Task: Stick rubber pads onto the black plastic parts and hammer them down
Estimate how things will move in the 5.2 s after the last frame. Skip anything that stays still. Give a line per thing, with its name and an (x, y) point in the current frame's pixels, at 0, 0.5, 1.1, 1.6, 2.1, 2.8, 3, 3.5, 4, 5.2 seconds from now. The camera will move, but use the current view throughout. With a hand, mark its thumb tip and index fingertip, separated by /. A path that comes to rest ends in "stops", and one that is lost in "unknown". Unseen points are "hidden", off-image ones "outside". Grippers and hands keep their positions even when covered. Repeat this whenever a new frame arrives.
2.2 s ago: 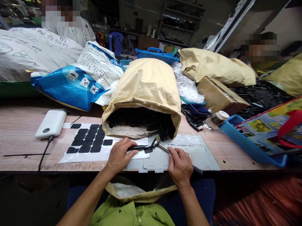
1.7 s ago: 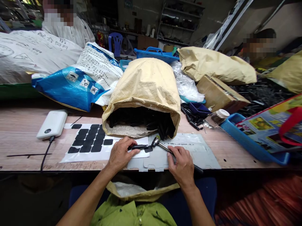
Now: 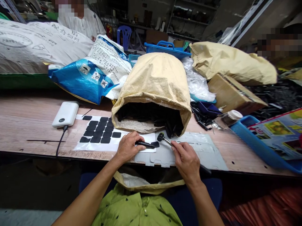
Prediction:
small hammer with black grip: (173, 146) (174, 144) (174, 144) (174, 144) (175, 145) (174, 145) (175, 144) (174, 145) (174, 144) (166, 150)
black plastic part: (145, 144) (155, 165) hidden hidden hidden hidden hidden hidden hidden hidden
black plastic part: hidden hidden hidden hidden hidden hidden (137, 129) (146, 144) stops
left hand: (144, 146)/(144, 143) (153, 164)/(154, 162) (142, 185)/(139, 182) (145, 197)/(143, 183) (154, 202)/(140, 200) (130, 117)/(127, 116) (137, 132)/(135, 129) (147, 148)/(146, 144) (148, 148)/(147, 143) (147, 146)/(147, 142)
right hand: (175, 148)/(172, 141) (176, 146)/(173, 140) (176, 146)/(174, 141) (176, 146)/(174, 141) (176, 146)/(174, 141) (176, 146)/(174, 141) (176, 146)/(174, 141) (176, 146)/(174, 141) (175, 145)/(173, 141) (168, 153)/(163, 144)

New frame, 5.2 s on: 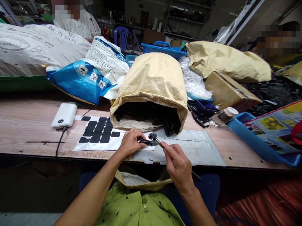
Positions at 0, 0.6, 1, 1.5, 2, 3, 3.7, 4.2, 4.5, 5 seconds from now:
small hammer with black grip: (164, 148) (172, 141) (172, 140) (172, 141) (172, 141) (173, 141) (173, 141) (162, 144) (163, 143) (169, 140)
black plastic part: (145, 142) (146, 143) (157, 168) hidden hidden hidden hidden hidden hidden hidden
black plastic part: hidden hidden hidden hidden hidden (155, 121) (147, 141) (147, 140) (147, 141) (146, 143)
left hand: (145, 144)/(146, 141) (145, 146)/(145, 142) (156, 168)/(156, 167) (145, 174)/(140, 177) (149, 187)/(145, 186) (154, 123)/(153, 122) (146, 143)/(145, 139) (147, 144)/(145, 140) stops
right hand: (166, 150)/(160, 142) (174, 141)/(170, 137) (174, 141)/(171, 137) (174, 141)/(171, 137) (174, 141)/(171, 137) (174, 141)/(171, 138) (173, 141)/(171, 138) (162, 146)/(157, 138) (164, 146)/(159, 138) (171, 139)/(167, 134)

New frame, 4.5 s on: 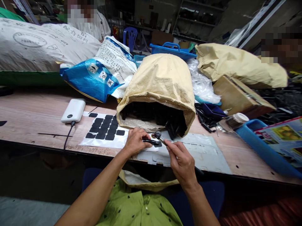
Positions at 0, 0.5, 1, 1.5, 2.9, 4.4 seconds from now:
small hammer with black grip: (168, 145) (174, 142) stops
black plastic part: (151, 141) (149, 143) (162, 176) hidden hidden hidden
open yellow sack with white lining: (148, 182) (148, 182) (148, 182) (146, 183) (153, 178) (153, 178)
left hand: (151, 144)/(150, 141) (150, 146)/(149, 143) (157, 172)/(157, 172) (143, 183)/(140, 182) (148, 144)/(149, 142) (149, 147)/(149, 143)
right hand: (169, 148)/(163, 140) (175, 142)/(172, 136) stops

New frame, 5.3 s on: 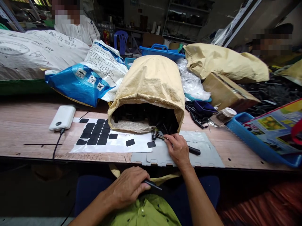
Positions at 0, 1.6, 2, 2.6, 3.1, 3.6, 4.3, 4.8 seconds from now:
black plastic part: hidden hidden hidden hidden hidden (137, 137) (147, 143) (144, 144)
open yellow sack with white lining: (149, 176) hidden (141, 184) (145, 182) (142, 179) stops

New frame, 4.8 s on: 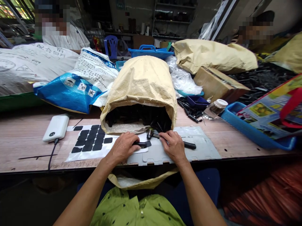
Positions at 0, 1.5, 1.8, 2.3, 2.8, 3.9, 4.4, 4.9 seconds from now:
small hammer with black grip: (163, 137) (148, 149) (155, 147) (160, 142) stops
black plastic part: (140, 144) (134, 143) (138, 144) (130, 136) (129, 137) hidden hidden hidden
left hand: (139, 146)/(139, 144) (138, 146)/(137, 144) (138, 146)/(138, 143) (128, 133)/(133, 139) (125, 137)/(130, 144) (134, 176)/(132, 180) (130, 124)/(130, 124) (131, 126)/(130, 124)
right hand: (162, 137)/(159, 134) (152, 151)/(144, 143) (157, 147)/(151, 140) (161, 143)/(157, 138) stops

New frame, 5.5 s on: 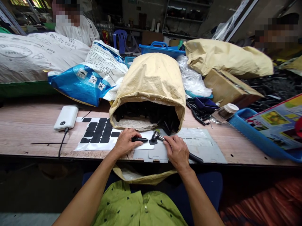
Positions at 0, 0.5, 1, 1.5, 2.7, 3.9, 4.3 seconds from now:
small hammer with black grip: (168, 141) (159, 140) (158, 143) (168, 141) stops
black plastic part: (140, 139) (141, 137) (140, 138) (140, 133) (145, 151) hidden hidden
left hand: (142, 142)/(141, 138) (142, 141)/(142, 137) (142, 141)/(142, 137) (138, 130)/(139, 139) (141, 147)/(141, 156) (142, 180)/(139, 177) (136, 120)/(135, 118)
right hand: (166, 141)/(165, 137) (157, 142)/(152, 133) (159, 144)/(153, 136) (167, 140)/(164, 135) stops

